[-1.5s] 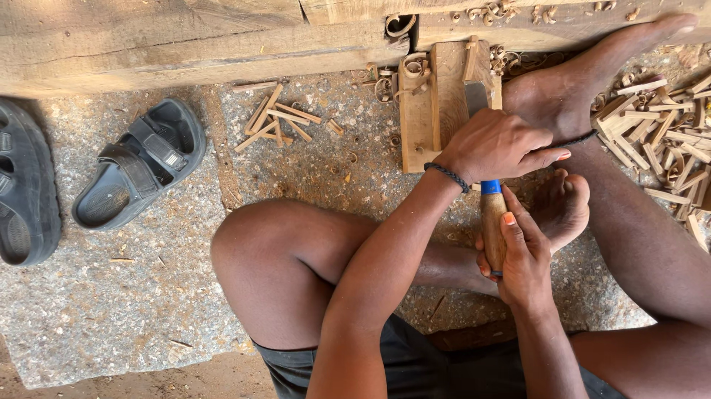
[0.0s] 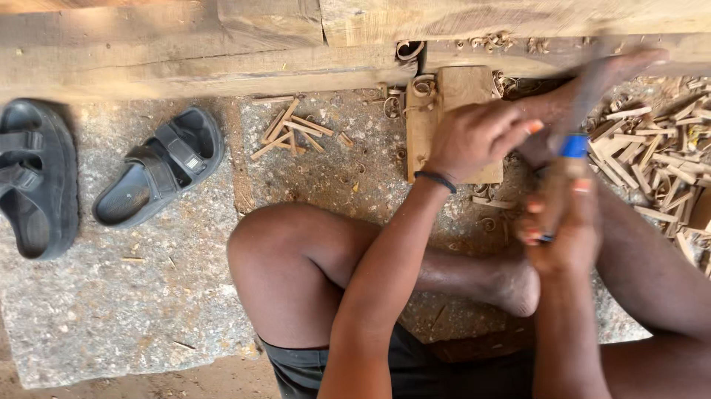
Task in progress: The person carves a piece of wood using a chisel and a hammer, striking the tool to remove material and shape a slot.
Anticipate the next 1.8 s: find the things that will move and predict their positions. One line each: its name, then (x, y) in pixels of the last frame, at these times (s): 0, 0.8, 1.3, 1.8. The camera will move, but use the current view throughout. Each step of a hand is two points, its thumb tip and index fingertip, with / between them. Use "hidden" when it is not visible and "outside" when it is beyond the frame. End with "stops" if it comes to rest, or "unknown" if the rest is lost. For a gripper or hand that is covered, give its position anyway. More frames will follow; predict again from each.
chisel with wooden handle and blue collar: (573, 146) (524, 168) (606, 145) (599, 152)
small thin wood strip: hidden (497, 83) (476, 85) (432, 80)
left hand: (528, 129)/(511, 124) (506, 83)/(508, 73) (481, 103)/(472, 101) (449, 85)/(427, 91)
right hand: (581, 180)/(556, 169) (560, 204)/(533, 197) (608, 174)/(595, 161) (595, 182)/(584, 178)

